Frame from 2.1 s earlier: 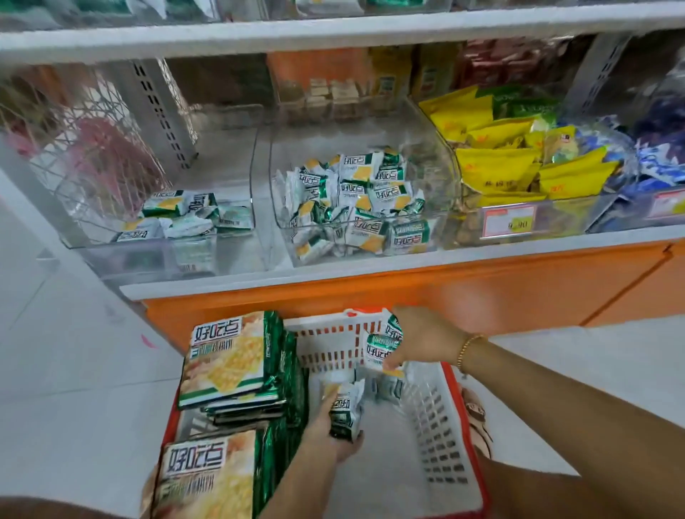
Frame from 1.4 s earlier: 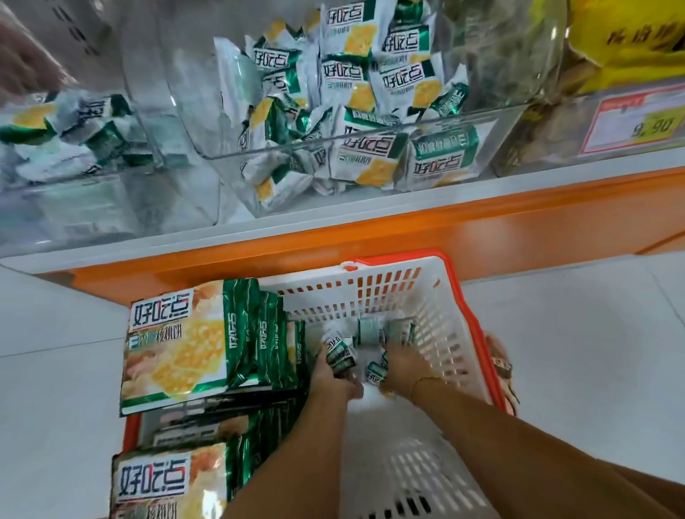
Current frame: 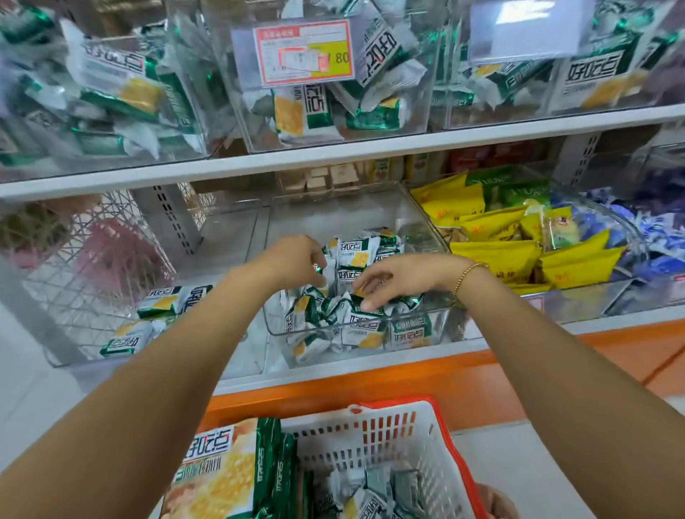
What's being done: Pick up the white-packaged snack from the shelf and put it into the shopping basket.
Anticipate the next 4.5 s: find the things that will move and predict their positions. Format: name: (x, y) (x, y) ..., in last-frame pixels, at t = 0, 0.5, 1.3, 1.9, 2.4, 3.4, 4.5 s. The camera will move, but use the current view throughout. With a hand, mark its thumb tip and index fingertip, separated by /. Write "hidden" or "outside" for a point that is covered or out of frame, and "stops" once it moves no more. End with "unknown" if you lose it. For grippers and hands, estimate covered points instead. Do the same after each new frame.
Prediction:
bunch of white-green snack packets: (307, 312) (314, 311) (309, 319) (304, 315) (319, 295) (343, 487) (357, 518)
bunch of white-green snack packets: (363, 326) (360, 330) (359, 326) (356, 285) (380, 251) (384, 470) (380, 500)
left hand: (327, 281)/(324, 265) (311, 310)/(317, 285) (285, 334)/(313, 313) (293, 320)/(303, 295) (308, 301)/(303, 284) (358, 495)/(352, 513) outside
right hand: (359, 308)/(352, 292) (343, 328)/(328, 293) (362, 338)/(352, 292) (362, 305)/(356, 254) (375, 279)/(382, 246) (383, 490)/(400, 450) (351, 463)/(376, 476)

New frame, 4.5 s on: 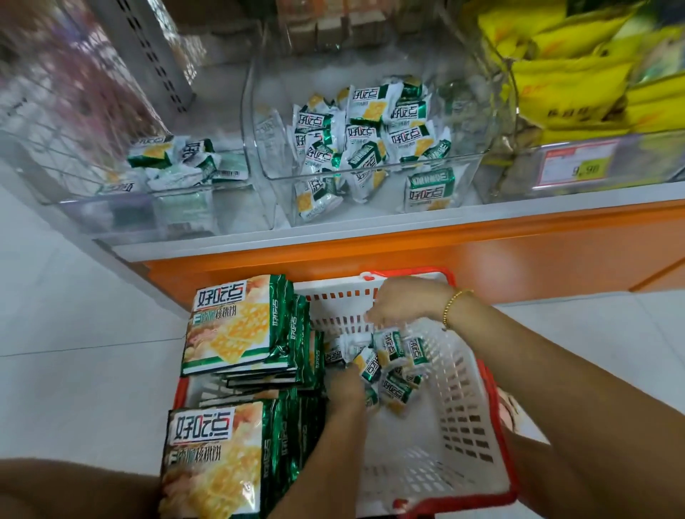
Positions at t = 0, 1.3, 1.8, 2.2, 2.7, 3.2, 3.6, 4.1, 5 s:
bunch of white-green snack packets: (320, 157) (320, 160) (340, 166) (353, 163) (349, 104) (353, 272) (360, 323) (360, 342) (347, 354)
bunch of white-green snack packets: (365, 158) (359, 157) (359, 101) (366, 100) (399, 6) (446, 238) (403, 354) (406, 401) (389, 409)
left hand: (359, 367)/(362, 377) (337, 169)/(335, 145) (347, 168)/(341, 148) (357, 182)/(352, 152) (354, 129)/(340, 95) (370, 283)/(343, 256) (366, 326)/(345, 322) (364, 347)/(346, 340) (349, 142)/(337, 182)
right hand: (363, 317)/(387, 328) (369, 170)/(359, 141) (352, 105)/(372, 86) (347, 122)/(376, 92) (388, 58)/(430, 8) (437, 262)/(455, 204) (404, 366)/(410, 333) (422, 413)/(413, 388) (400, 132)/(422, 132)

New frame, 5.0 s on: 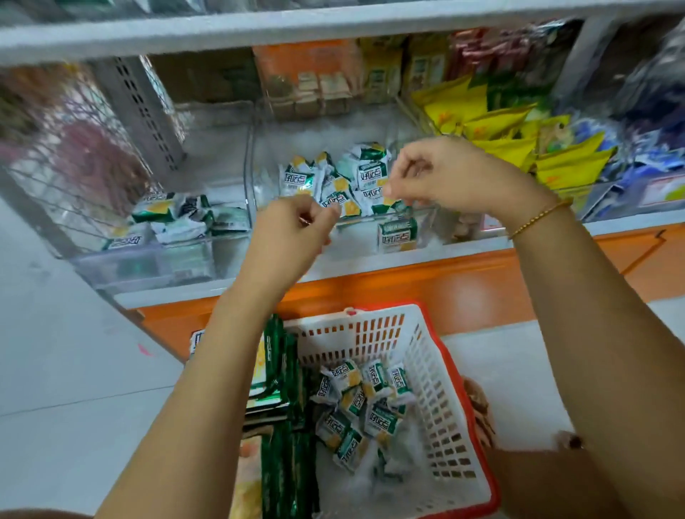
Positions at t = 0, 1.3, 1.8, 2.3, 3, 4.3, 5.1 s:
bunch of white-green snack packets: (301, 181) (325, 188) (314, 202) (320, 199) (354, 334) (354, 392) hidden
bunch of white-green snack packets: (397, 234) (380, 221) (369, 197) (373, 146) (398, 376) (394, 432) hidden
left hand: (336, 202)/(327, 233) (328, 204)/(314, 186) (312, 213)/(316, 189) (325, 208)/(322, 181) (365, 336)/(344, 307) (375, 279)/(356, 299) (331, 186)/(311, 160)
right hand: (375, 195)/(391, 194) (387, 239)/(364, 199) (372, 220)/(360, 180) (366, 189)/(374, 165) (397, 396)/(408, 365) (399, 272)/(402, 262) (378, 207)/(363, 155)

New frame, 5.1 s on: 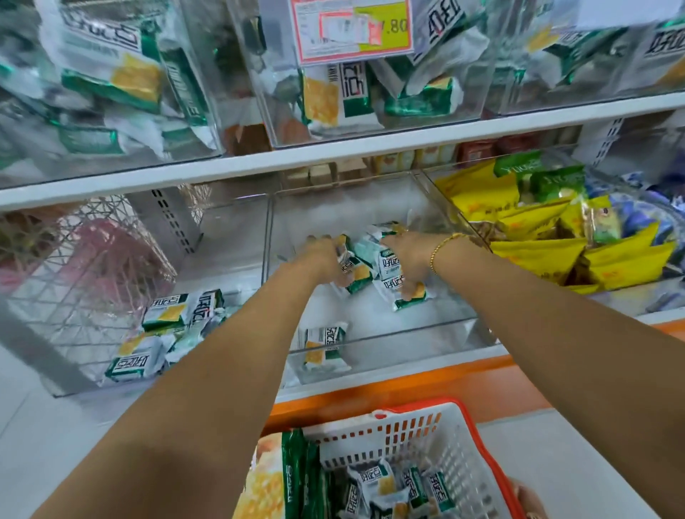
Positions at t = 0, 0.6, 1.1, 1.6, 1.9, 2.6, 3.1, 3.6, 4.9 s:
bunch of white-green snack packets: (353, 270) (354, 280) (339, 305) (366, 291) (360, 294) (365, 297) (355, 294) outside outside
bunch of white-green snack packets: (400, 282) (394, 301) (396, 302) (391, 313) (391, 307) (392, 304) (405, 292) (443, 473) hidden
left hand: (354, 278)/(331, 247) (364, 269)/(320, 257) (352, 323)/(329, 293) (380, 279)/(349, 280) (382, 287)/(345, 286) (385, 289)/(374, 291) (364, 274)/(375, 268) (408, 496)/(346, 472) (385, 404)/(394, 434)
right hand: (406, 299)/(385, 239) (405, 328)/(383, 260) (406, 328)/(385, 264) (394, 332)/(387, 257) (399, 329)/(388, 258) (405, 316)/(405, 284) (401, 329)/(413, 273) outside/(451, 469) (425, 462)/(460, 449)

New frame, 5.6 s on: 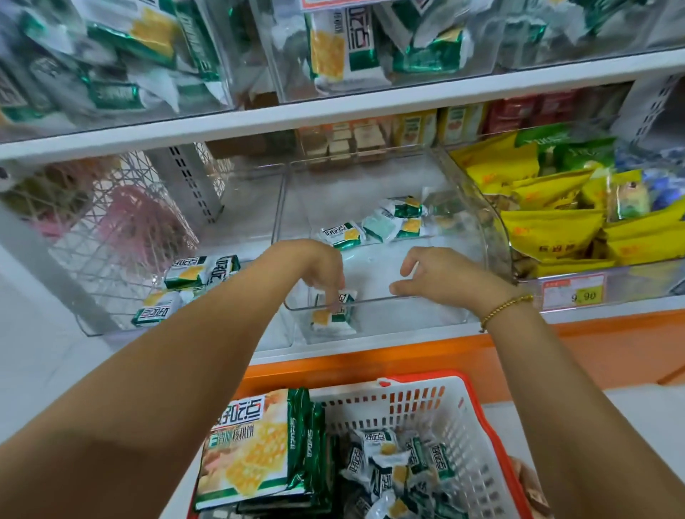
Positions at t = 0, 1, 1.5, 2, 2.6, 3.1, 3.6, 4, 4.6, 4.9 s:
bunch of white-green snack packets: (334, 311) (352, 238) (351, 249) (365, 251) (376, 245) (357, 227) (359, 224) (350, 232) (389, 484) (392, 514)
bunch of white-green snack packets: (393, 215) (385, 218) (378, 225) (377, 219) (381, 212) (383, 211) (381, 203) (386, 199) (441, 378) (420, 451)
left hand: (338, 308)/(341, 285) (355, 249)/(341, 235) (362, 253)/(340, 244) (373, 250)/(360, 247) (383, 249)/(371, 245) (353, 241)/(336, 214) (359, 238)/(336, 212) (363, 248)/(338, 236) (411, 491)/(342, 460) outside/(382, 504)
right hand: (385, 285)/(399, 273) (388, 254)/(388, 185) (377, 246)/(384, 200) (375, 219)/(382, 194) (380, 202)/(386, 191) (383, 215)/(396, 190) (380, 215)/(402, 196) (378, 211)/(398, 206) (426, 396)/(436, 398) (418, 466)/(434, 438)

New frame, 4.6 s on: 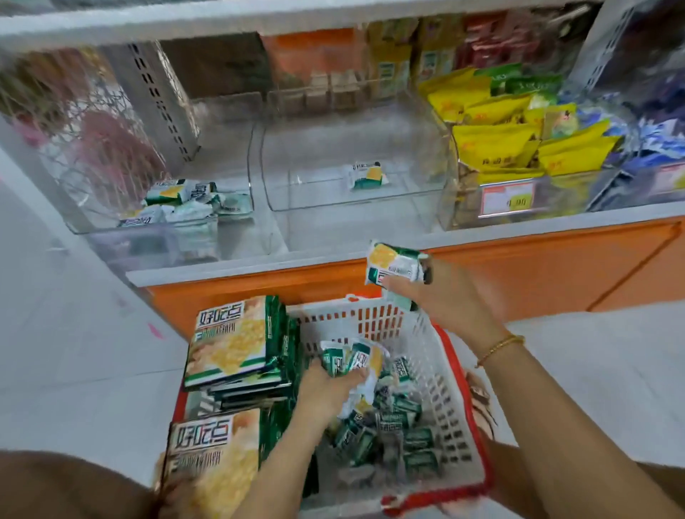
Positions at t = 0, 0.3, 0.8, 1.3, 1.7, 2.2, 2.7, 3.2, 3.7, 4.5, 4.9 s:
bunch of white-green snack packets: (352, 365) (357, 405) (359, 433) hidden hidden hidden hidden hidden hidden hidden hidden
bunch of white-green snack packets: (396, 270) (382, 352) (380, 364) hidden hidden hidden hidden hidden hidden hidden hidden
bunch of white-green snack packets: (168, 193) (168, 193) (168, 193) (168, 193) (168, 193) (168, 193) (174, 205) (199, 181) (231, 203) (339, 337) (365, 375)
white-green snack packet: (367, 175) (367, 175) (367, 175) (367, 175) (367, 175) (347, 181) (331, 203) (321, 162) (329, 146) (396, 350) (394, 403)
left hand: (370, 365)/(313, 355) (359, 436)/(349, 399) (345, 423)/(356, 395) (354, 218)/(336, 231) (214, 156)/(210, 147) (197, 178)/(178, 178) (188, 210)/(185, 189) (220, 165)/(218, 193) (250, 204)/(227, 201) (355, 352)/(334, 323) (381, 387)/(352, 364)
right hand: (382, 279)/(391, 284) (379, 360)/(394, 342) (388, 380)/(394, 361) (367, 185)/(389, 192) (345, 155)/(361, 157) (334, 185)/(345, 167) (309, 208)/(333, 194) (303, 158)/(320, 168) (312, 138)/(319, 150) (381, 354)/(397, 354) (395, 407)/(388, 384)

